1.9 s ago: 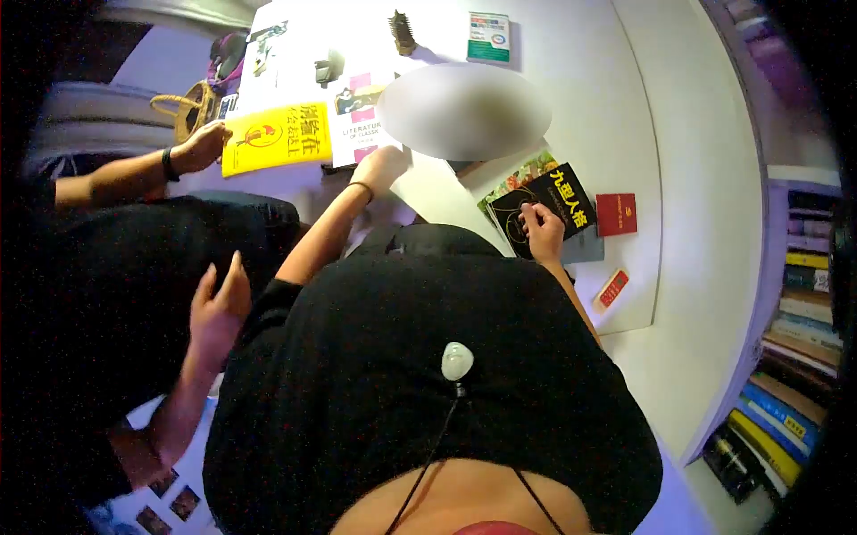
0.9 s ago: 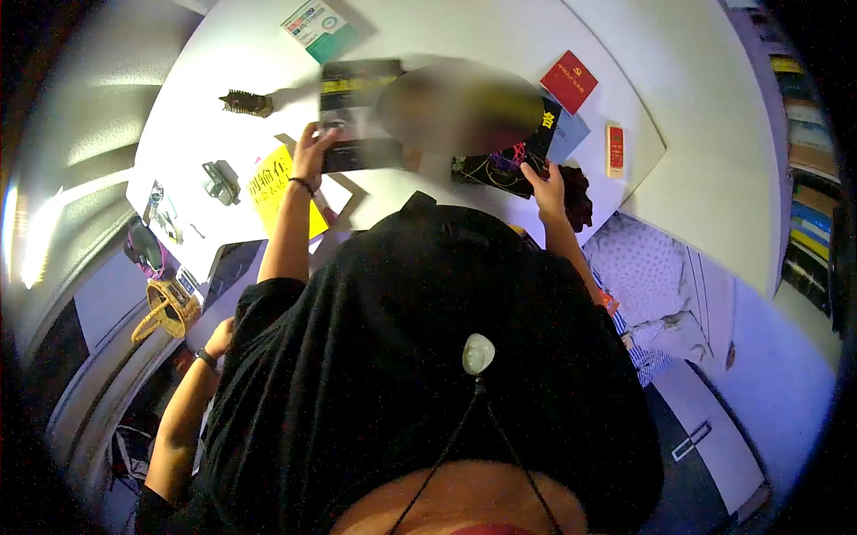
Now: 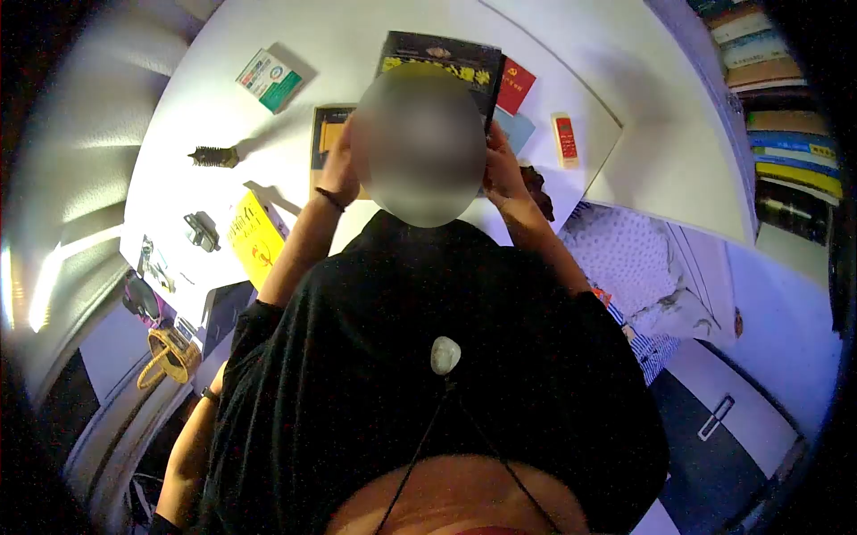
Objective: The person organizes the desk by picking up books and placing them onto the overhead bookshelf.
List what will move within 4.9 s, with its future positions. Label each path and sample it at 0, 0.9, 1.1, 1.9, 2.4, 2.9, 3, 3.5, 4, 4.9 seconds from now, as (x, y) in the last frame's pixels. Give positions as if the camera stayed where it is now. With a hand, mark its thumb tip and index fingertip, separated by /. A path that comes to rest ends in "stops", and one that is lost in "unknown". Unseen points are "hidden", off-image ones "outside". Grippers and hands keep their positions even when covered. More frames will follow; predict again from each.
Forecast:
black book with yellow title and pink circular design: (451, 120) outside hidden hidden hidden hidden hidden hidden hidden hidden
black psychology book with yellow lettering: (435, 87) (470, 71) outside hidden hidden hidden hidden hidden hidden hidden
left hand: (380, 141)/(378, 117) (430, 140)/(385, 64) (407, 56)/outside unknown
right hand: (471, 144)/(473, 115) (472, 100)/(500, 42) (538, 33)/outside outside outside outside outside outside outside outside

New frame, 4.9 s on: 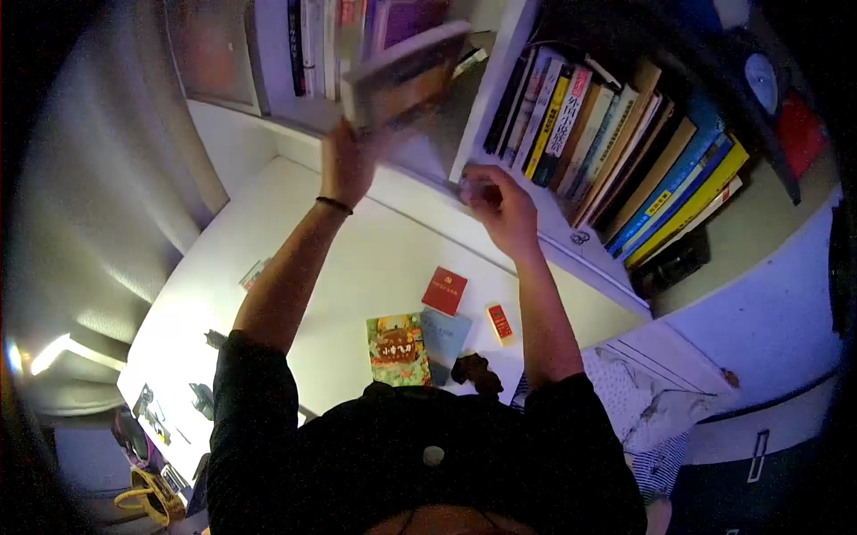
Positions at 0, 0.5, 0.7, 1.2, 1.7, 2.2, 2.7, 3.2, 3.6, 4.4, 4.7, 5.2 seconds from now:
black book with yellow title and pink circular design: hidden hidden hidden (406, 22) (434, 36) (423, 36) (412, 36) (430, 32) (415, 21) (430, 37) (415, 32) (426, 61)
black psychology book with yellow lettering: hidden hidden hidden (420, 30) (445, 42) (434, 37) (423, 31) (444, 36) (425, 20) (443, 39) (426, 35) (436, 65)
brown and black book: (406, 83) (455, 64) (453, 53) (453, 41) (469, 43) (466, 37) (457, 42) (468, 45) (461, 47) (470, 43) (456, 49) (458, 70)
left hand: (392, 131)/(381, 130) (422, 104)/(404, 80) (425, 93)/(399, 67) (425, 69)/(389, 38) (443, 76)/(405, 59) (440, 66)/(402, 26) (443, 105)/(459, 84) (448, 94)/(462, 75) (443, 76)/(441, 52) (447, 82)/(399, 65) (439, 77)/(387, 63) (404, 75)/(364, 73)

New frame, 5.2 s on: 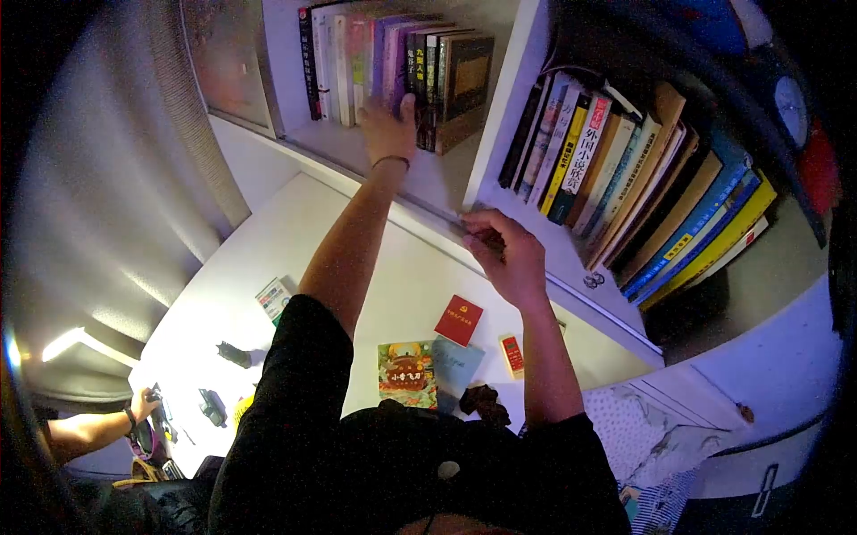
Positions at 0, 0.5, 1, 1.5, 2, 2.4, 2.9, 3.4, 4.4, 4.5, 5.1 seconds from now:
brown and black book: (465, 86) (465, 86) (465, 86) (465, 86) (465, 86) (465, 86) (465, 86) (454, 80) (438, 71) (438, 70) (449, 92)
yellow book: (245, 411) (245, 411) (245, 411) (244, 434) (244, 437) (179, 453) (244, 230) (469, 111) (468, 83) (468, 81) (475, 98)
left hand: (416, 103)/(377, 99) (390, 108)/(373, 112) (238, 378)/(236, 372) (267, 446)/(245, 449) (261, 452)/(262, 446) (209, 469)/(198, 456) (304, 256)/(289, 233) (457, 176)/(444, 163) (449, 116)/(430, 119) (451, 115)/(428, 123) (407, 133)/(403, 136)
right hand: (471, 241)/(475, 222) (469, 241)/(477, 219) (470, 231)/(480, 203) (472, 230)/(480, 197) (469, 232)/(477, 198) (467, 235)/(478, 199) (471, 238)/(485, 202) stops

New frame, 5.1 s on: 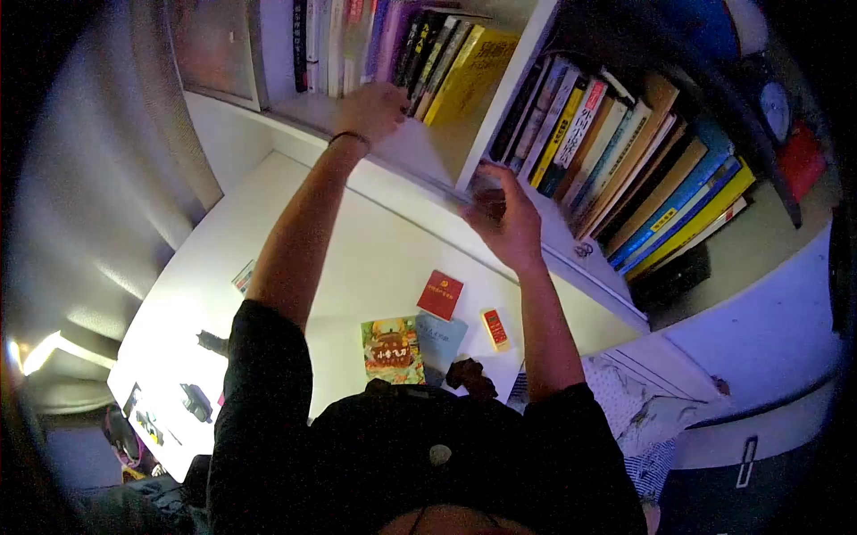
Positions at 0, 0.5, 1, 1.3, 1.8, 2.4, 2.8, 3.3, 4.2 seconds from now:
white and magenta Literature of Classic book: (225, 399) (225, 399) (225, 399) (249, 423) (255, 419) (301, 387) (285, 381) stops
colorful green illustrated book: (392, 350) (392, 350) (392, 350) (392, 350) (394, 356) (391, 357) (374, 344) (308, 380) (364, 323)
small red booklet: (439, 294) (439, 294) (439, 294) (439, 294) (439, 294) (439, 294) (439, 294) (441, 294) (409, 285)
left hand: (402, 104)/(396, 108) (258, 369)/(260, 362) (270, 447)/(253, 449) (279, 434)/(254, 449) (268, 446)/(262, 445) (281, 420)/(264, 418) (354, 361)/(350, 355) (308, 414)/(298, 398) (357, 356)/(338, 340)
right hand: (464, 212)/(487, 174) (469, 210)/(477, 177) (471, 259)/(471, 248) (423, 363)/(431, 360) (414, 379)/(428, 365) (413, 377)/(415, 369) (407, 367)/(402, 352) (449, 307)/(472, 301) (364, 326)/(339, 330)

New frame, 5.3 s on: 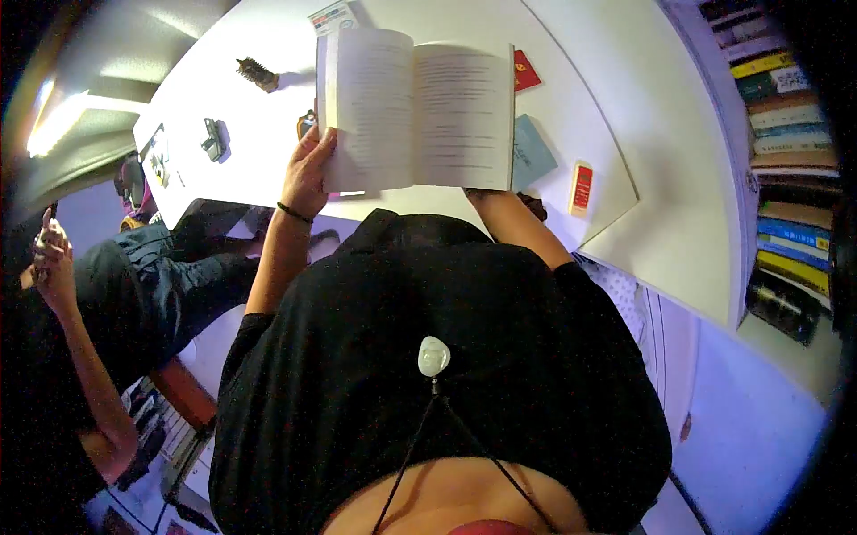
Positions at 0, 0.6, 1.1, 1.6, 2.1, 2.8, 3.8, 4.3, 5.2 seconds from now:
colorful green illustrated book: (415, 114) (416, 115) (416, 112) (423, 112) (423, 111) (399, 117) (354, 119) (389, 77) outside
light blue book: (532, 151) (532, 151) (532, 151) (532, 151) (532, 151) (532, 151) (508, 141) (441, 118) outside
left hand: (332, 129)/(345, 120) (332, 136)/(344, 128) (327, 132)/(344, 123) (334, 129)/(346, 123) (337, 127)/(351, 120) (362, 144)/(366, 133) (332, 147)/(328, 131) (371, 115)/(385, 104) (404, 64)/(373, 4)
right hand: (471, 108)/(444, 104) (473, 107)/(448, 102) (473, 104)/(449, 100) (473, 105)/(451, 101) (468, 105)/(448, 101) (458, 116)/(445, 108) (542, 133)/(551, 126) (471, 52)/(473, 39) unknown

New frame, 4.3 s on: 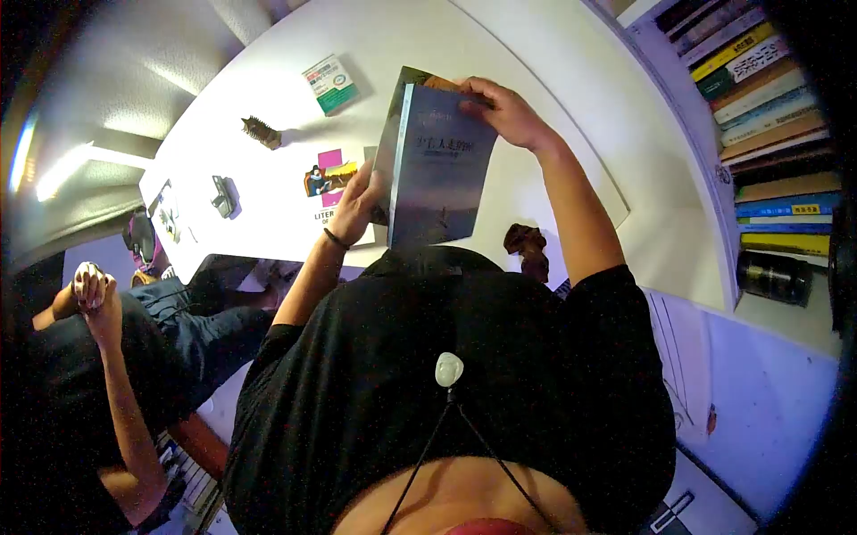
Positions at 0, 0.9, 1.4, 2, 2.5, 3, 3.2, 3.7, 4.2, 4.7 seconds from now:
white and magenta Literature of Classic book: (329, 187) (329, 187) (329, 187) (329, 187) (329, 187) (329, 187) (329, 187) (329, 187) (333, 192) (356, 183)
colorful green illustrated book: (392, 134) outside outside hidden hidden hidden hidden outside stops
light blue book: (442, 167) (439, 52) hidden hidden hidden hidden hidden outside stops
left hand: (381, 170)/(391, 158) (411, 127)/(379, 73) unknown
right hand: (461, 105)/(462, 91) outside outside outside (670, 68)/(672, 52) (662, 64)/(662, 52) (663, 70)/(664, 62) (679, 61)/(677, 56) (683, 72)/(683, 72) (679, 72)/(679, 73)

